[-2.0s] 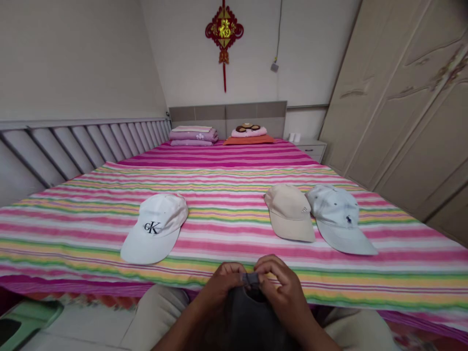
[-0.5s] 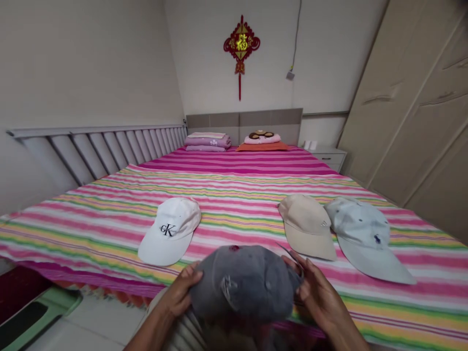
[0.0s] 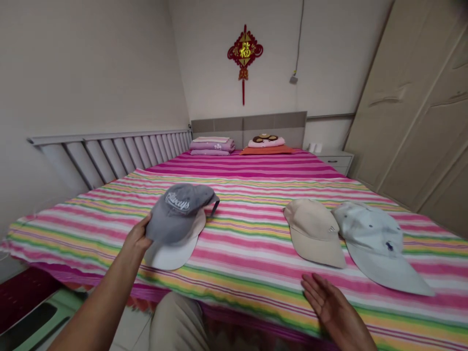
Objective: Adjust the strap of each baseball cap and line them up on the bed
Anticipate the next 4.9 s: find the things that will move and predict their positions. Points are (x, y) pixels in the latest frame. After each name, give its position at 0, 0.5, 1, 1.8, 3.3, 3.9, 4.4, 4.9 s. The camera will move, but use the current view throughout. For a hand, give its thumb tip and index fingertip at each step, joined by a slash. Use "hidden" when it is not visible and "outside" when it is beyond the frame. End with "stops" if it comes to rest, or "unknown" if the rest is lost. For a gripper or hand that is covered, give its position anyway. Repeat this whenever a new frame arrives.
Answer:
dark gray baseball cap with white lettering: (179, 212) (177, 231) (182, 227) (205, 219) stops
beige baseball cap: (313, 230) (313, 230) (308, 229) (266, 307) (276, 336) (284, 316) (217, 239) (178, 225)
left hand: (153, 218)/(158, 211) (151, 237)/(146, 234) (186, 250)/(180, 235) (240, 253)/(245, 253) (262, 271)/(258, 278) (232, 327)/(239, 316) (184, 253)/(184, 239) (152, 243)/(152, 238)
right hand: (319, 278)/(314, 274) (327, 264)/(332, 261) (313, 259)/(320, 252) (300, 302)/(293, 308) (276, 309)/(280, 308) (306, 261)/(305, 257) (329, 285)/(332, 281) (326, 290)/(329, 284)

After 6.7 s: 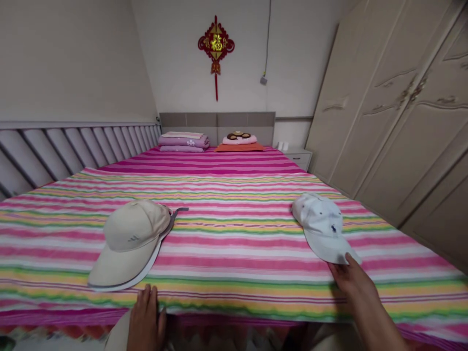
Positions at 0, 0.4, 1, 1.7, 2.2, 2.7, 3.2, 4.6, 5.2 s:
light blue baseball cap: (323, 226) (274, 242) (238, 320) outside outside outside (224, 315) hidden (124, 240)
left hand: (161, 307)/(155, 285) (211, 295)/(219, 292) (212, 277)/(218, 264) (229, 319)/(230, 308) (211, 314)/(222, 313) (211, 300)/(217, 308) (175, 341)/(185, 324) unknown
right hand: (340, 255)/(345, 252) (288, 278)/(289, 271) unknown

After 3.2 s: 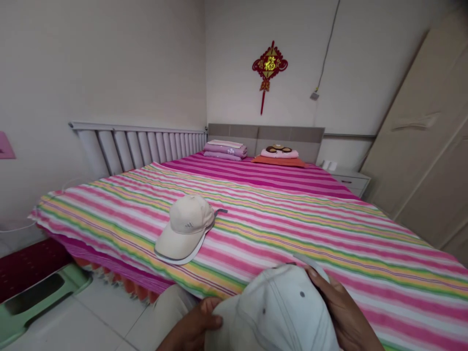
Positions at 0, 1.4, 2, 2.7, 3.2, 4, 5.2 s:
light blue baseball cap: (278, 314) hidden (185, 223) (192, 215) (190, 217) (186, 222) (190, 221)
right hand: (308, 270)/(301, 267) (309, 295)/(301, 293) (309, 295)/(303, 295) (308, 295)/(303, 295) (306, 296)/(302, 296) (304, 297)/(300, 297) (298, 302)/(294, 305)

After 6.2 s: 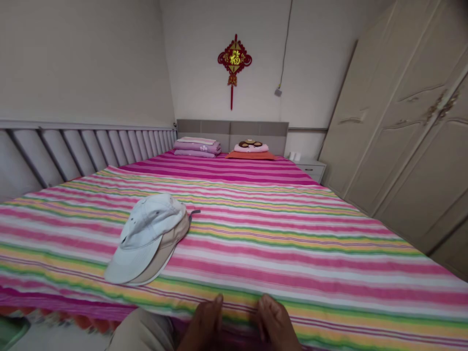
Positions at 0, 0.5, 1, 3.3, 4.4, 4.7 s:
light blue baseball cap: (146, 234) (146, 234) (146, 234) (196, 227) (258, 307) (259, 311)
right hand: (257, 298)/(261, 323) (281, 247)/(267, 267) (287, 245)/(269, 260) unknown

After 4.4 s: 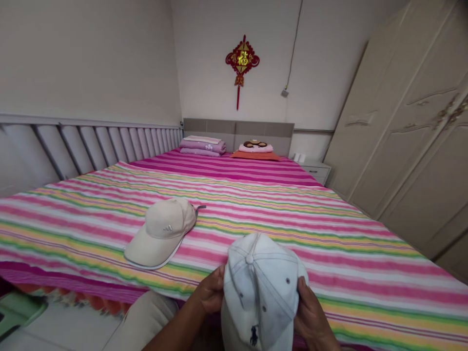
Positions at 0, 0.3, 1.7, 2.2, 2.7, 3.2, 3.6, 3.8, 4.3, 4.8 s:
light blue baseball cap: (260, 291) (261, 294) (264, 315) (271, 331) (271, 339) (269, 337) (264, 331) (264, 329) (259, 331) (258, 331)
left hand: (226, 284)/(236, 270) (219, 273)/(239, 273) (229, 266)/(234, 262) (248, 280)/(248, 278) (256, 279)/(262, 264) (258, 276)/(254, 270) (260, 274)/(257, 267) (262, 283)/(260, 270) (256, 275)/(253, 269) (250, 269)/(252, 266)
right hand: (298, 275)/(280, 269) (299, 271)/(284, 268) (311, 310)/(291, 293) (317, 304)/(310, 307) (322, 299)/(314, 301) (286, 272)/(284, 283) (270, 273)/(273, 282) (263, 272)/(271, 282) (270, 262)/(273, 281) (276, 274)/(283, 296)

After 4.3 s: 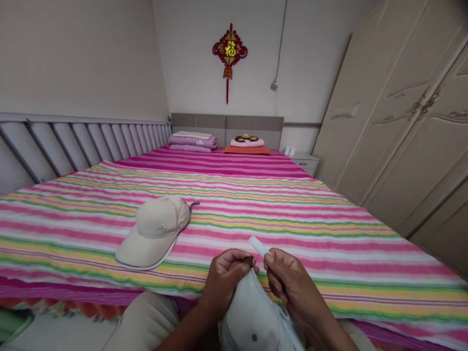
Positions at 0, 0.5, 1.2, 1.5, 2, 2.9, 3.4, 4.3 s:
light blue baseball cap: (256, 319) (255, 318) (258, 325) (258, 330) (258, 334) (259, 337) (259, 335) (260, 340)
left hand: (252, 266)/(249, 261) (246, 261)/(247, 257) (248, 275)/(250, 265) (251, 279)/(252, 269) (253, 282)/(254, 271) (253, 280)/(253, 267) (253, 277)/(247, 266) (253, 282)/(247, 269)
right hand: (264, 252)/(268, 270) (270, 263)/(278, 283) (263, 272)/(274, 291) (261, 274)/(272, 292) (258, 277)/(269, 291) (261, 277)/(266, 285) (264, 274)/(266, 290) (260, 277)/(264, 288)

